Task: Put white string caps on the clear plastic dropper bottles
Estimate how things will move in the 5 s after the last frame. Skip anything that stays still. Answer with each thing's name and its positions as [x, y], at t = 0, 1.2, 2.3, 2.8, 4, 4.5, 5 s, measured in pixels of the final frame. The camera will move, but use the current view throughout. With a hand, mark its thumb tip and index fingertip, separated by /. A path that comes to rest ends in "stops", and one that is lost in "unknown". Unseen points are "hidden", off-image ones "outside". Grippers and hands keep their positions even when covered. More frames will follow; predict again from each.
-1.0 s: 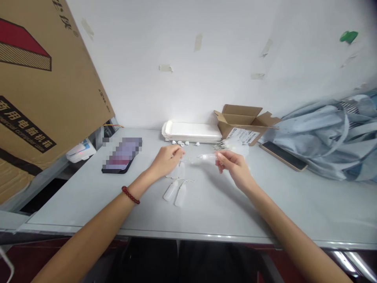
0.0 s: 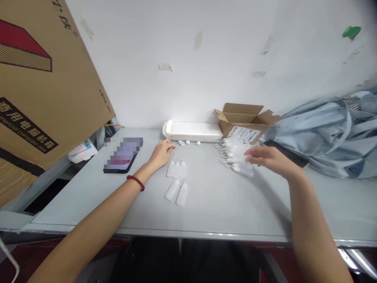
clear plastic dropper bottle: [183, 170] [183, 170] [193, 167] [196, 167] [200, 162] stops
white string cap: [173, 145] [176, 146] [188, 155] [194, 154] [193, 155] [191, 154] [193, 158]
left hand: [170, 148]/[176, 148] [176, 149]/[179, 144] [190, 156]/[190, 152] [194, 157]/[196, 154] [194, 156]/[195, 150] [194, 154]/[195, 156] [198, 156]/[191, 169]

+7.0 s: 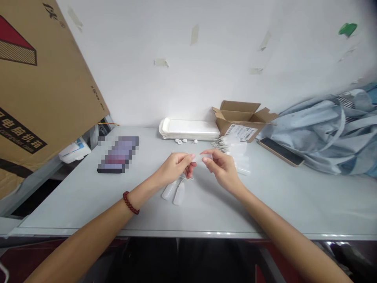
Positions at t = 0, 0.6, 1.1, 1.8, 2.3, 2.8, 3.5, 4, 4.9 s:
clear plastic dropper bottle: [199, 159] [202, 159] [201, 160] [235, 153] [242, 161] [241, 167] [243, 170] stops
clear plastic dropper bottle: [179, 193] [179, 193] [179, 193] [179, 193] [179, 193] [179, 193] [179, 193] [184, 187] [197, 165]
white string cap: [193, 158] [195, 159] [196, 160] [228, 154] [233, 159] [232, 165] hidden hidden hidden
white string cap: [177, 141] [177, 141] [177, 141] [177, 141] [180, 142] [179, 145] [178, 145] [189, 155] [192, 157]
left hand: [197, 156]/[193, 170] [199, 160]/[197, 164] [200, 161]/[196, 171] [178, 144]/[183, 140] [178, 146]/[184, 144] [177, 146]/[182, 146] [179, 146]/[181, 144] [194, 156]/[189, 152] [193, 159]/[194, 157]
right hand: [204, 158]/[201, 158] [206, 154]/[204, 158] [204, 153]/[206, 160] [239, 151]/[235, 151] [249, 164]/[250, 162] [246, 165]/[252, 161] [201, 170]/[202, 171] [182, 197]/[181, 196] [201, 176]/[196, 174]

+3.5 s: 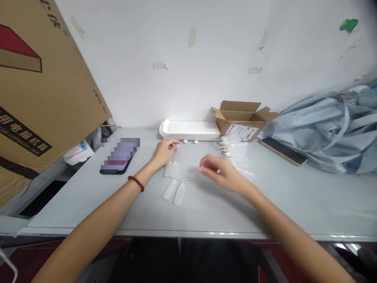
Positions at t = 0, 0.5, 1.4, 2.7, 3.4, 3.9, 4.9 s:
clear plastic dropper bottle: [180, 193] [184, 188] [197, 165] [194, 161] stops
white string cap: [177, 145] [187, 155] [190, 158] [188, 156] [191, 159] stops
left hand: [179, 147]/[181, 144] [194, 156]/[189, 152] [193, 159]/[194, 158] [191, 151]/[185, 162] [195, 155]/[191, 159] [191, 152]/[182, 168] [191, 153]/[184, 166]
right hand: [200, 170]/[202, 171] [182, 197]/[182, 196] [201, 177]/[196, 174] [199, 165]/[203, 167] [201, 162]/[209, 167] [200, 168]/[206, 172] [202, 165]/[207, 168]

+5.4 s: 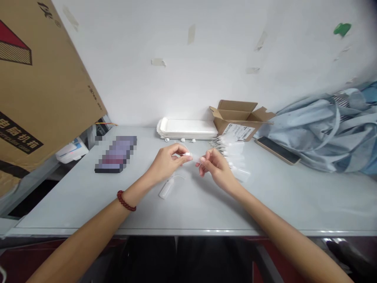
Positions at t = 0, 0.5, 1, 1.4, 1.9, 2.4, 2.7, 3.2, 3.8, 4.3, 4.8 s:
left hand: [193, 158]/[189, 157] [190, 153]/[183, 166] [191, 155]/[186, 163] [192, 154]/[188, 167] [193, 161]/[191, 160] [191, 161]/[190, 162] [191, 158]/[191, 162] [190, 163]/[192, 162] [193, 158]/[188, 170] [194, 161]/[192, 170] [195, 161]/[193, 167]
right hand: [202, 158]/[208, 161] [203, 162]/[207, 164] [201, 161]/[207, 163] [203, 159]/[208, 161] [203, 157]/[209, 159] [203, 157]/[209, 159] [204, 156]/[209, 158] [204, 154]/[210, 156] [205, 155]/[210, 157] [205, 153]/[210, 156] [206, 151]/[212, 154]

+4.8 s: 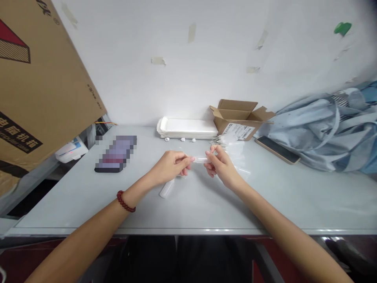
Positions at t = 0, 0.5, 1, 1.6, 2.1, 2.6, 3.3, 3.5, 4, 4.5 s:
clear plastic dropper bottle: [200, 160] [201, 161] [202, 158] [201, 160] [200, 161] [200, 161] [201, 159] [201, 160] [202, 163] [217, 146]
white string cap: [193, 160] [194, 162] [195, 157] [195, 162] [194, 165] [194, 164] [194, 161] [195, 162] [196, 165] [210, 145]
left hand: [195, 160]/[194, 167] [197, 163]/[194, 167] [196, 157]/[193, 169] [197, 159]/[195, 171] [197, 161]/[194, 171] [198, 164]/[193, 175] [198, 159]/[197, 172] [198, 161]/[194, 174] [195, 169]/[189, 170] [170, 146]/[174, 144]
right hand: [206, 151]/[212, 154] [207, 150]/[208, 154] [206, 154]/[202, 154] [207, 152]/[203, 157] [206, 154]/[203, 157] [205, 155]/[204, 160] [208, 152]/[206, 157] [207, 153]/[206, 159] [203, 156]/[211, 163] [218, 146]/[223, 149]

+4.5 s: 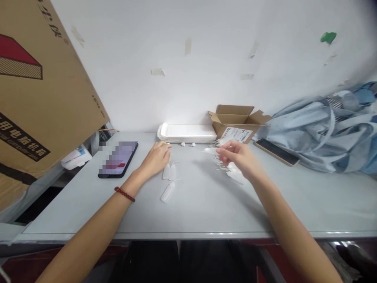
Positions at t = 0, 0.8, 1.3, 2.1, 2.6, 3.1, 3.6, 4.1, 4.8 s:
clear plastic dropper bottle: [214, 151] [238, 165] [240, 173] stops
clear plastic dropper bottle: [168, 192] [168, 192] [168, 192] [172, 191] [188, 172] [190, 170] [193, 166] [195, 164] [197, 165]
white string cap: [207, 150] [230, 165] [231, 172] [231, 172] [231, 172] [231, 172] [231, 172] hidden hidden
white string cap: [167, 145] [167, 145] [166, 149] [179, 152] [182, 155] [188, 157] stops
left hand: [170, 151]/[174, 149] [165, 149]/[171, 149] [164, 152]/[167, 152] [181, 154]/[181, 152] [185, 157]/[182, 154] [188, 159]/[186, 155] [189, 159]/[187, 156] [189, 159]/[184, 150] [190, 162]/[191, 152]
right hand: [216, 150]/[222, 153] [240, 165]/[244, 163] [242, 146]/[250, 151] [171, 213]/[169, 197] [187, 180]/[185, 172] [190, 178]/[188, 174] [194, 169]/[197, 167] [199, 161]/[199, 164] [200, 161]/[199, 167]

